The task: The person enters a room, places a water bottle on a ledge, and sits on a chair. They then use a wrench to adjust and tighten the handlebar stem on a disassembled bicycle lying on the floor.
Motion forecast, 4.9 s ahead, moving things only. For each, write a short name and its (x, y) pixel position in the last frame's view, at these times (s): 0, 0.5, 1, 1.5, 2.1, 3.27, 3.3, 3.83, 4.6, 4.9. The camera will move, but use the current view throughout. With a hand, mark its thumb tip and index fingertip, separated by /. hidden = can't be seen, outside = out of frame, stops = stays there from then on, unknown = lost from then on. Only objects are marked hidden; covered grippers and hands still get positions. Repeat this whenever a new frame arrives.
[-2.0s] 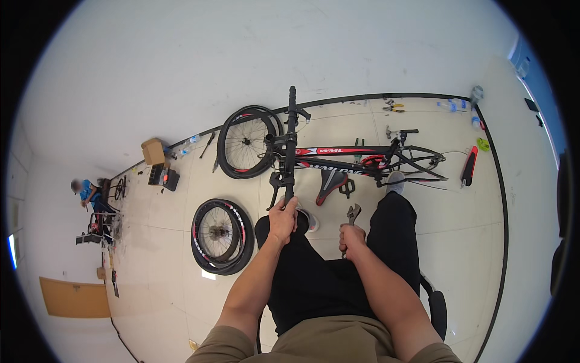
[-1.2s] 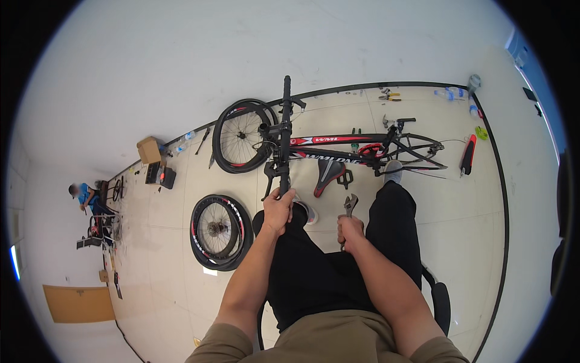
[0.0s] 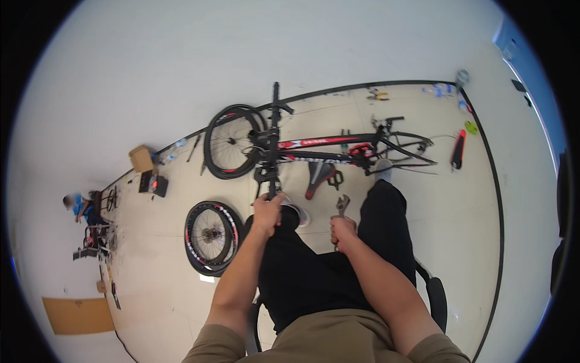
left hand: (283, 194)/(279, 200) (281, 196)/(277, 201) (277, 196)/(273, 201) (283, 195)/(278, 200) (285, 194)/(281, 200) (278, 196)/(274, 202) (278, 196)/(274, 202) (274, 196)/(270, 202) (274, 198)/(269, 203) (270, 198)/(266, 203)

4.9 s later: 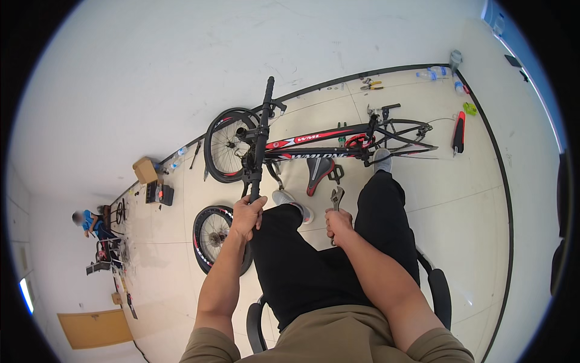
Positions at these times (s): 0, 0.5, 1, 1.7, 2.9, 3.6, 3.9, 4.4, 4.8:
silver adjustable wrench: (335, 210) (336, 209) (336, 208) (330, 203) (296, 163) (295, 160) (297, 162) (301, 157) (303, 153)
black and red bicycle frame with handlebar: (312, 142) (311, 141) (311, 142) (308, 142) (280, 149) (280, 152) (276, 151) (283, 149) (287, 147)
left hand: (266, 197)/(263, 203) (270, 197)/(267, 204) (268, 197)/(266, 203) (268, 198)/(264, 205) (277, 201)/(279, 199) (277, 206)/(279, 189) (271, 206)/(277, 187) (271, 205)/(277, 191) (267, 204)/(275, 192)
right hand: (327, 217)/(326, 212) (326, 216)/(326, 212) (328, 216)/(327, 212) (329, 211)/(326, 210) (295, 158)/(293, 162) (290, 152)/(290, 158) (291, 153)/(291, 156) (303, 159)/(302, 163) (305, 158)/(304, 161)

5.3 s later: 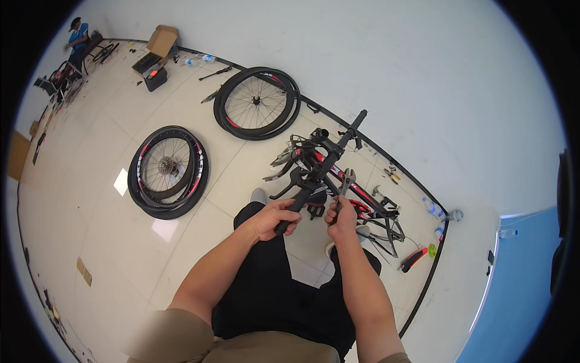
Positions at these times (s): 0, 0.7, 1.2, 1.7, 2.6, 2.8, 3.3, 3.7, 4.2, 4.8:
silver adjustable wrench: (343, 192) (332, 246) (324, 247) (324, 250) (321, 246) (321, 245) (322, 244) (331, 217) (342, 206) (338, 235)
left hand: (298, 215)/(306, 208) (308, 207)/(309, 213) (308, 207)/(310, 212) (312, 207)/(310, 212) (309, 213)/(304, 213) (309, 213)/(304, 213) (305, 214)/(301, 213) (309, 220)/(308, 211) (312, 222)/(311, 212) (309, 227)/(309, 214)
right hand: (341, 196)/(336, 199) (329, 249)/(327, 250) (321, 250)/(320, 253) (323, 253)/(320, 253) (321, 252)/(318, 252) (320, 251)/(317, 251) (322, 249)/(317, 249) (330, 223)/(325, 224) (336, 206)/(335, 214) (336, 237)/(329, 243)

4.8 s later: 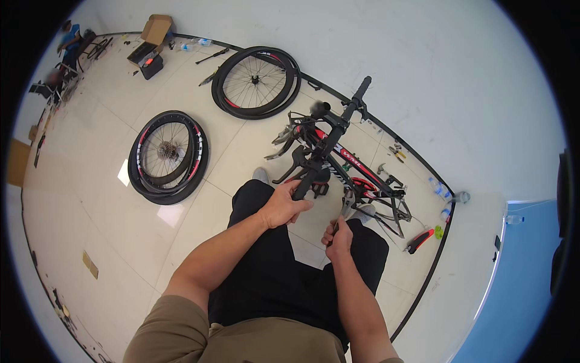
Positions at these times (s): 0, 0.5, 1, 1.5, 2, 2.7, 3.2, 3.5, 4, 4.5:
silver adjustable wrench: (343, 214) (344, 210) (336, 200) (335, 171) (343, 162) (343, 159) (340, 167) (342, 165) (351, 157) (351, 168)
right hand: (340, 216)/(334, 223) (340, 215)/(333, 216) (333, 205)/(331, 203) (334, 172)/(337, 177) (341, 164)/(342, 166) (342, 165)/(345, 167) (344, 167)/(346, 169) (346, 167)/(349, 167) (352, 162)/(353, 162) (352, 173)/(353, 178)

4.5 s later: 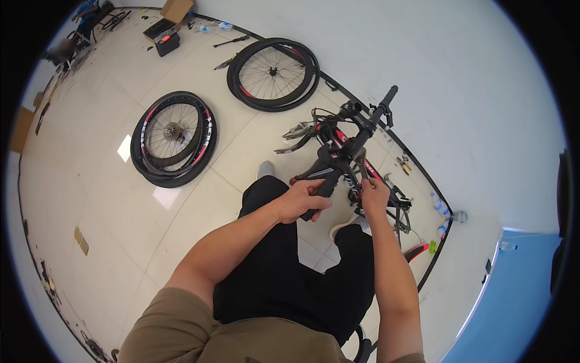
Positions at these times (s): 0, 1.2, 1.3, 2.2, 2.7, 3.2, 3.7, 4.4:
silver adjustable wrench: (364, 174) (370, 143) (368, 142) (362, 147) (363, 147) (367, 139) (367, 138) (372, 144)
black and red bicycle frame with handlebar: (368, 168) (362, 159) stops
left hand: (331, 203)/(330, 198) (334, 206)/(340, 190) (333, 205)/(335, 191) (307, 140)/(317, 124) (317, 119)/(311, 116) (320, 130)/(324, 118) (328, 131)/(323, 123) (327, 128)/(318, 121)
right hand: (365, 179)/(364, 184) (356, 142)/(354, 148) (355, 142)/(352, 147) (348, 146)/(347, 150) (349, 147)/(347, 151) (351, 142)/(354, 145) (348, 139)/(353, 142) (349, 135)/(351, 141)

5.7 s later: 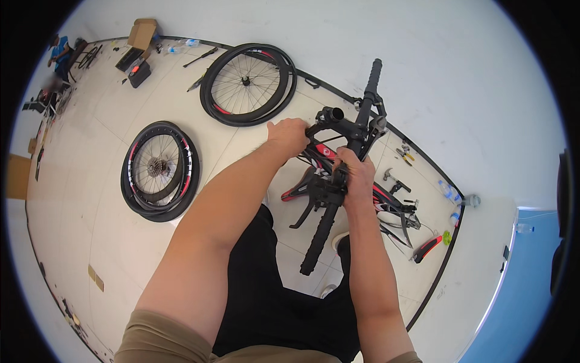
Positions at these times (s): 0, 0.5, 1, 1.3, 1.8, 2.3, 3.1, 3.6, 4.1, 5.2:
silver adjustable wrench: (366, 148) (365, 143) (358, 152) (354, 160) (358, 154) (363, 157) (351, 159) (362, 163) (371, 164) (372, 162)
black and red bicycle frame with handlebar: (352, 169) (354, 172) (363, 179) (361, 179) (351, 178) (354, 178) (356, 179) (365, 180) stops
left hand: (307, 141)/(304, 134) (305, 139)/(304, 130) (300, 135)/(300, 127) (294, 134)/(296, 126) (271, 129)/(271, 119) (275, 127)/(277, 118) (285, 127)/(287, 118) (298, 135)/(300, 128) (302, 141)/(305, 130) (299, 132)/(299, 122)
right hand: (340, 149)/(342, 152) (338, 148)/(338, 156) (346, 153)/(334, 155) (342, 166)/(330, 159) (344, 164)/(338, 152) (351, 166)/(339, 152) (341, 170)/(327, 142) (349, 171)/(335, 153) (355, 170)/(341, 153) (357, 166)/(346, 154)

